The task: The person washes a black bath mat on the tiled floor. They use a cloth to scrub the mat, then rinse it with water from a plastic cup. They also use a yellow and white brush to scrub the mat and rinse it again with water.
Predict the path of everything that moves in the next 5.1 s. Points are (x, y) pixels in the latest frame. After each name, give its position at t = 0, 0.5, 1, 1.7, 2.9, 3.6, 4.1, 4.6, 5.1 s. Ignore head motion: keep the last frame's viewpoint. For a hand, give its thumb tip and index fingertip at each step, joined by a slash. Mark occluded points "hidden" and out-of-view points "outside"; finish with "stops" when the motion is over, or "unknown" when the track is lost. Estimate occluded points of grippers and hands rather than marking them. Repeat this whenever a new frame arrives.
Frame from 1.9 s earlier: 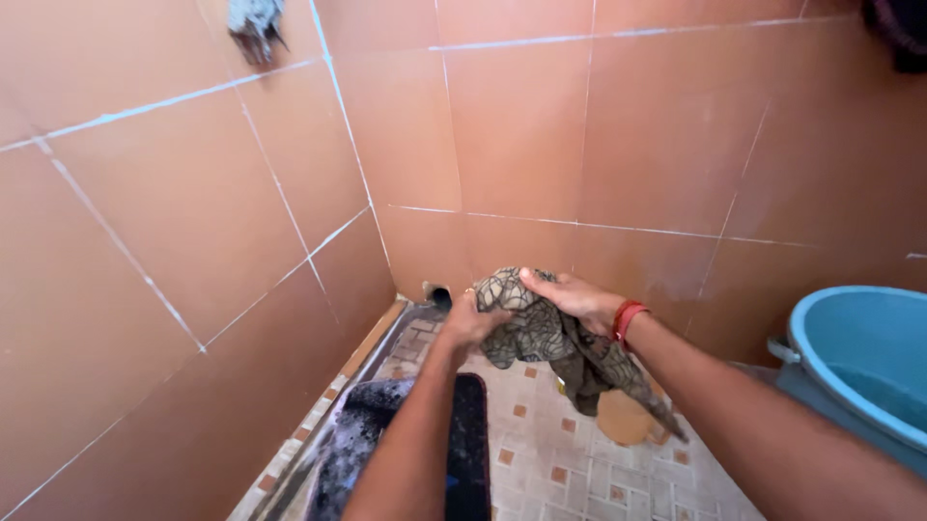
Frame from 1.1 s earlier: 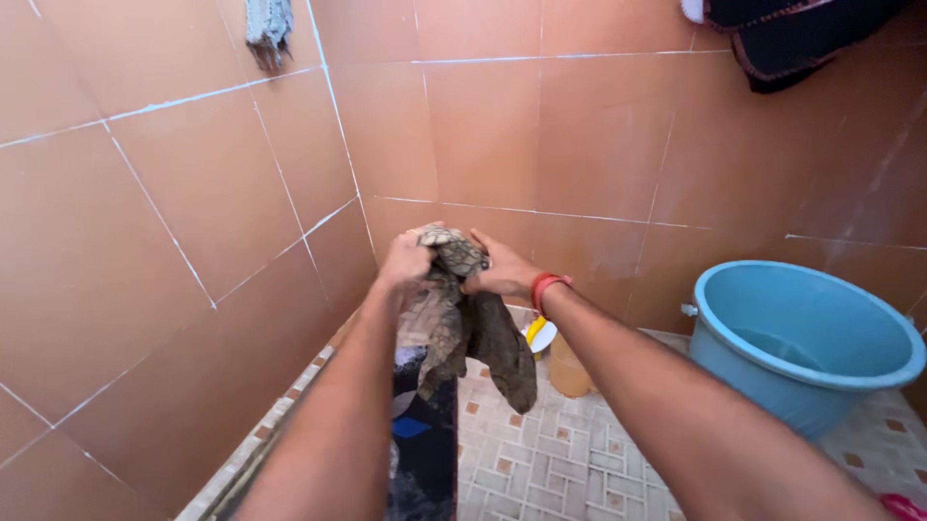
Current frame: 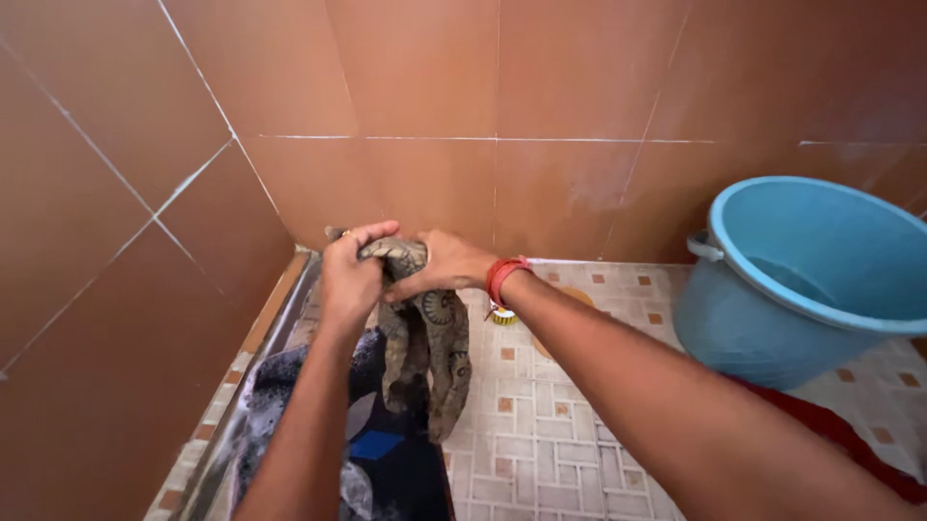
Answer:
olive patterned cloth: (420, 318) (434, 297) (437, 291) (436, 275) (462, 341) (513, 301) stops
orange plastic mug: (562, 316) (562, 316) (562, 316) (562, 316) (562, 306) (413, 402) (460, 319) (731, 206) (799, 270)
left hand: (372, 261)/(393, 228) (378, 263)/(386, 232) (371, 237)/(374, 210) (406, 313)/(399, 284) (489, 392)/(461, 356) (431, 359)/(445, 358) (427, 274)/(449, 286) (669, 169)/(672, 162) (760, 259)/(760, 247)
right hand: (392, 300)/(406, 254) (391, 293)/(404, 263) (421, 287)/(440, 263) (452, 307)/(450, 272) (556, 332)/(550, 319) (400, 344)/(397, 358) (467, 280)/(462, 294) (718, 227)/(740, 210) (787, 283)/(793, 273)

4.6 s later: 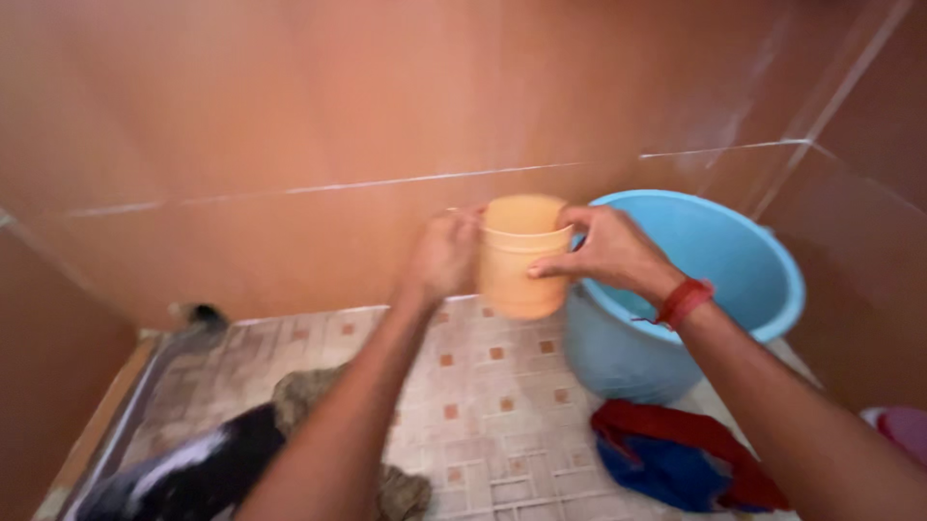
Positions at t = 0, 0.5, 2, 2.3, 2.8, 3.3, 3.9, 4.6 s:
orange plastic mug: (523, 258) (638, 296) (664, 228) (553, 199) (394, 431) (382, 432) hidden hidden
left hand: (476, 214)/(483, 204) (603, 288)/(603, 275) (590, 229)/(574, 217) (485, 190)/(493, 181) (378, 414)/(374, 398) (510, 237)/(506, 198) outside outside
right hand: (533, 273)/(558, 249) (633, 308)/(638, 295) (643, 259)/(661, 255) (542, 245)/(556, 236) (421, 463)/(422, 453) (531, 261)/(519, 211) outside outside

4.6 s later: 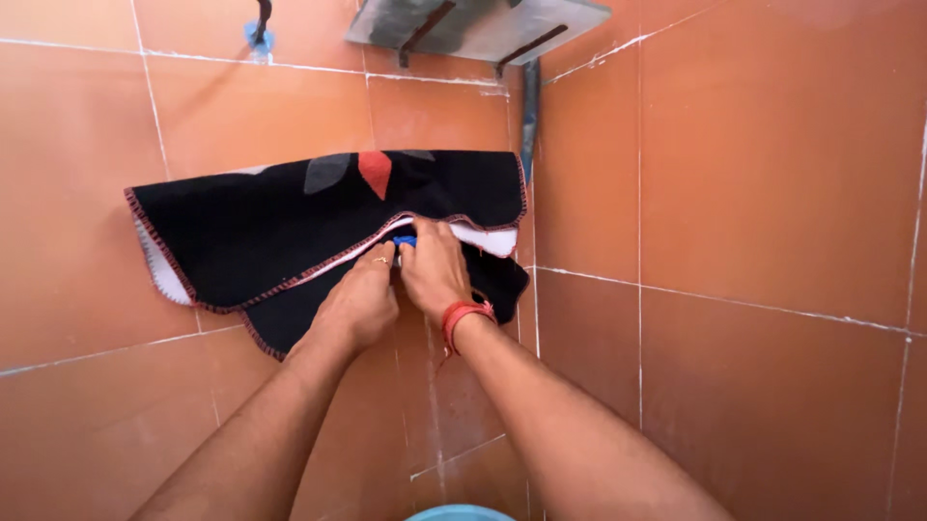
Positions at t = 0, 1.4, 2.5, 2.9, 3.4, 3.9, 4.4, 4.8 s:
blue tap handle: (406, 240) hidden (417, 236) (408, 260) (408, 260) (408, 260) (408, 260) hidden
left hand: (380, 282)/(387, 241) (382, 296)/(395, 248) (386, 302)/(399, 251) (385, 300)/(397, 250) (389, 400)/(384, 337) outside outside outside
right hand: (404, 242)/(416, 219) (399, 238)/(423, 235) (434, 224)/(434, 251) (434, 226)/(430, 254) (425, 307)/(419, 328) (289, 494)/outside outside outside

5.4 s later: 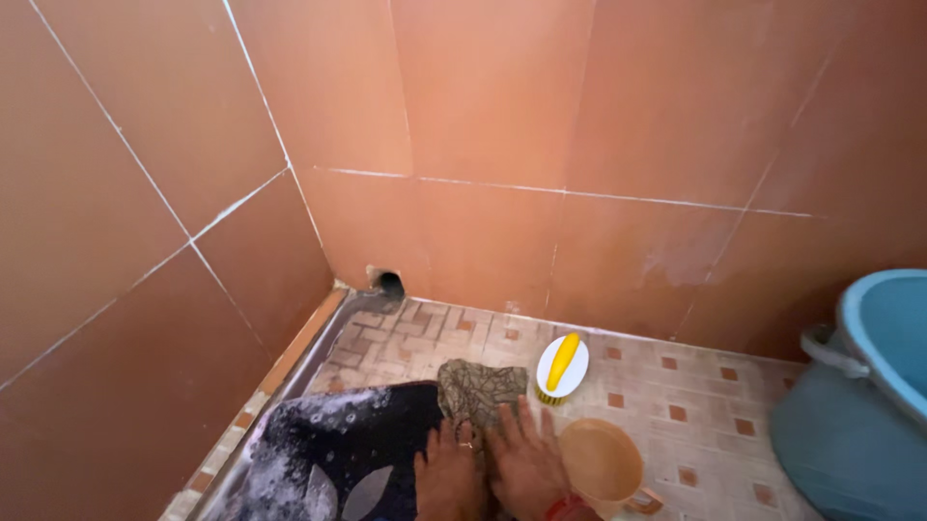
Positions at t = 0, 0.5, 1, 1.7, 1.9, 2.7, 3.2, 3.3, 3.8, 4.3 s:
olive patterned cloth: (481, 405) (488, 440) (501, 449) (494, 453) (501, 460) (507, 468) (489, 446) (484, 436) (492, 464) (504, 453)
left hand: (480, 471)/(463, 423) (487, 498)/(473, 468) (517, 461)/(503, 441) (493, 438)/(473, 419) (490, 438)/(457, 431) (487, 396)/(499, 414) (469, 409)/(472, 413) (495, 430)/(479, 435) (490, 448)/(479, 442) (501, 443)/(487, 441)
right hand: (501, 483)/(493, 429) (570, 467)/(555, 439) (600, 412)/(611, 407) (543, 394)/(529, 405) (604, 395)/(585, 404) (511, 406)/(510, 402) (506, 404)/(490, 413) (502, 425)/(500, 425) (499, 444)/(508, 426) (511, 446)/(523, 423)

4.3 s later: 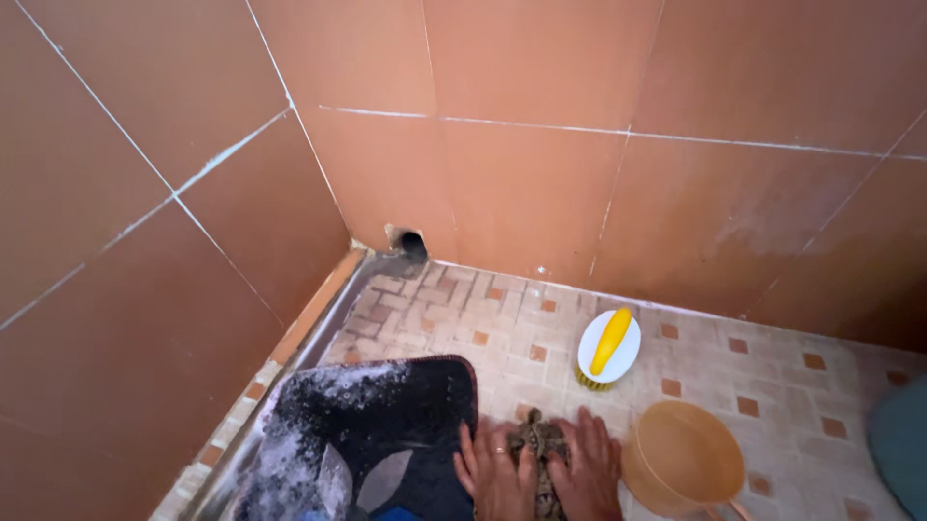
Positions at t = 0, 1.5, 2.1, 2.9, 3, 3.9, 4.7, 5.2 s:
olive patterned cloth: (540, 456) (530, 432) (539, 433) (542, 466) (536, 461) (533, 465) (525, 476) (537, 480)
left hand: (531, 432)/(513, 428) (538, 396)/(528, 402) (525, 405)/(491, 397) (534, 433)/(498, 414) (522, 407)/(496, 413) (544, 474)/(537, 446) (537, 504)/(520, 478) (512, 433)/(511, 454)
right hand: (540, 432)/(554, 406) (560, 405)/(549, 411) (547, 406)/(558, 396) (557, 419)/(570, 409) (549, 403)/(552, 395) (536, 481)/(539, 444) (540, 519)/(542, 467) (518, 426)/(525, 424)

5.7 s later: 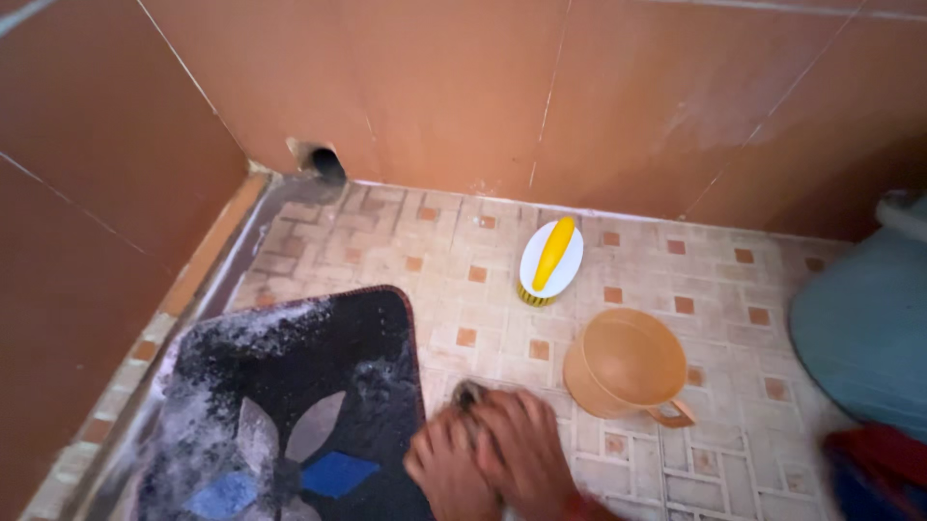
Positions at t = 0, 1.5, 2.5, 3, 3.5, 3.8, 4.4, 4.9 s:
olive patterned cloth: (472, 412) (457, 410) (449, 411) (435, 380) (447, 383) (473, 411) (464, 398) (463, 403)
left hand: (483, 426)/(458, 403) (456, 397)/(433, 387) (453, 385)/(432, 391) (435, 360)/(423, 368) (451, 365)/(429, 369) (458, 383)/(449, 387) (441, 354)/(422, 342) (444, 372)/(437, 364)
right hand: (476, 435)/(479, 405) (456, 394)/(464, 383) (450, 389)/(463, 393) (440, 357)/(454, 373) (456, 365)/(465, 368) (465, 375)/(470, 381) (454, 348)/(460, 350) (454, 364)/(460, 362)

